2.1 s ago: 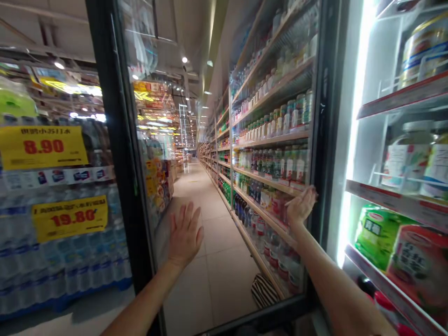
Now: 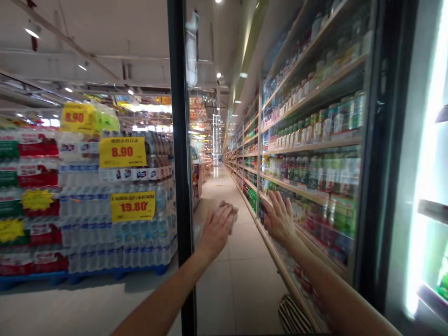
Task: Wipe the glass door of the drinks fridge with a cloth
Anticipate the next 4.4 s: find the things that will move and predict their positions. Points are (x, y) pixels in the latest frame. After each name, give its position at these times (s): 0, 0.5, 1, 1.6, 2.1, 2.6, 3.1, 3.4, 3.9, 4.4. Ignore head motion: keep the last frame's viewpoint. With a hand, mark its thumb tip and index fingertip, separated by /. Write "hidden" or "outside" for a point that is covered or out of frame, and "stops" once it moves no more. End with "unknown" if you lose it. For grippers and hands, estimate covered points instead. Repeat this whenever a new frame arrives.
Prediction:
small pale cloth: (227, 213) (228, 215) (239, 233) (240, 192) (248, 208) (251, 208) (255, 174) (269, 214) (264, 193) (287, 193)
left hand: (230, 231)/(238, 222) (221, 233)/(233, 222) (237, 237)/(249, 224) (241, 208)/(250, 195) (244, 214)/(255, 201) (249, 211)/(260, 201) (260, 191)/(267, 177) (268, 223)/(280, 210) (265, 210)/(275, 196) (287, 216)/(296, 202)
right hand: (267, 213)/(263, 198) (266, 219)/(263, 204) (272, 217)/(272, 202) (275, 217)/(277, 201) (276, 217)/(278, 202) (277, 217)/(276, 201) (286, 219)/(285, 203) (295, 217)/(300, 201) (300, 218)/(305, 202) (315, 225)/(319, 208)

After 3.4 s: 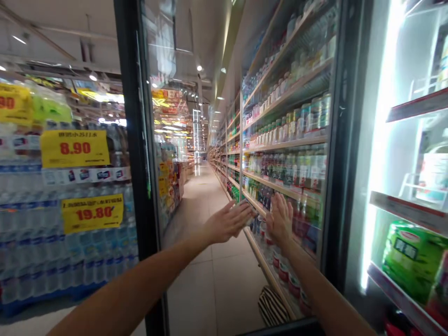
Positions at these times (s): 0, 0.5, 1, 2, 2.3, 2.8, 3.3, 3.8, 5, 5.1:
small pale cloth: (243, 213) (239, 191) (262, 190) (276, 198) (307, 232) (287, 223) (226, 245) (223, 223) (312, 180) (315, 182)
left hand: (242, 223)/(254, 208) (239, 209)/(249, 195) (261, 214)/(269, 199) (230, 221)/(234, 202) (228, 224)/(234, 207) (203, 247)/(209, 227) (184, 255)/(191, 233) (183, 248)/(189, 225) (202, 203)/(196, 183) (202, 202)/(196, 183)
right hand: (270, 214)/(273, 198) (274, 215)/(278, 198) (287, 220)/(291, 204) (268, 210)/(274, 196) (295, 226)/(306, 212) (268, 231)/(279, 217) (229, 253)/(217, 242) (223, 232)/(210, 222) (296, 183)/(308, 168) (298, 182)/(312, 169)

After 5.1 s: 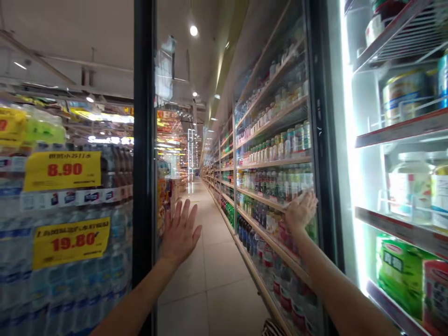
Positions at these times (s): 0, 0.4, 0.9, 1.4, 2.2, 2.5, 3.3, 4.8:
small pale cloth: (305, 200) (291, 205) (299, 211) (261, 211) (274, 195) (283, 198) (309, 215) (175, 250)
left hand: (201, 224)/(196, 204) (200, 224)/(196, 204) (199, 224)/(197, 205) (199, 224)/(197, 204) (198, 225)/(197, 207) (199, 225)/(197, 207) (199, 226)/(197, 206) (158, 260)/(158, 238)
right hand: (290, 200)/(301, 187) (276, 206)/(286, 192) (286, 210)/(298, 196) (257, 220)/(257, 203) (261, 206)/(268, 189) (267, 205)/(274, 189) (300, 214)/(310, 202) (174, 261)/(159, 250)

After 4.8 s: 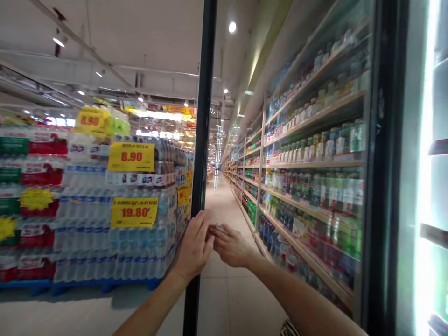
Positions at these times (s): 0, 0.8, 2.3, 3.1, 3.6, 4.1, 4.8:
small pale cloth: (218, 231) (242, 225) (321, 238) (300, 243) (322, 224) (321, 201) (297, 197)
left hand: (209, 235)/(212, 217) (233, 216)/(233, 200) (237, 248)/(244, 233) (239, 249)/(242, 233) (239, 251)/(241, 235) (238, 253)/(241, 236) (234, 231)/(236, 212)
right hand: (217, 239)/(206, 228) (245, 232)/(234, 220) (310, 246)/(316, 231) (300, 250)/(301, 233) (312, 231)/(318, 215) (303, 209)/(312, 194) (278, 208)/(279, 192)

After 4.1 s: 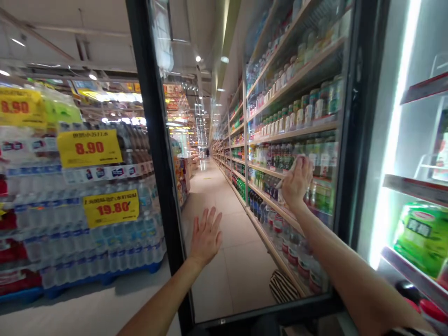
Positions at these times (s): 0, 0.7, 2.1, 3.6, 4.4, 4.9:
small pale cloth: (297, 168) (274, 167) (302, 155) (258, 136) (258, 144) (232, 145)
left hand: (220, 230)/(221, 214) (213, 210)/(211, 192) (211, 208)/(211, 191) (206, 184)/(203, 165) (265, 160)/(268, 143) (239, 167)/(245, 151)
right hand: (280, 179)/(288, 162) (256, 182)/(256, 165) (285, 165)/(292, 146) (253, 154)/(248, 138) (288, 145)/(287, 127) (287, 166)/(287, 151)

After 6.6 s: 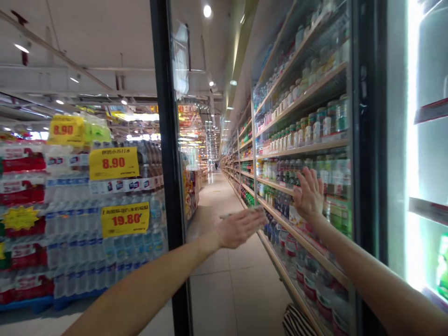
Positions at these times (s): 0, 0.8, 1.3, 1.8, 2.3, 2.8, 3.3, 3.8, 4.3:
small pale cloth: (252, 219) (260, 220) (259, 204) (251, 186) (264, 217) (267, 218) (244, 190) (226, 220) (223, 217)
left hand: (248, 223)/(261, 212) (260, 223)/(275, 213) (259, 218)/(272, 205) (254, 214)/(266, 200) (263, 223)/(278, 213) (268, 223)/(283, 214) (245, 216)/(257, 203) (222, 227)/(233, 214) (221, 228)/(232, 215)
right hand: (294, 189)/(296, 173) (294, 189)/(296, 174) (295, 191)/(296, 175) (294, 192)/(296, 176) (295, 197)/(297, 181) stops

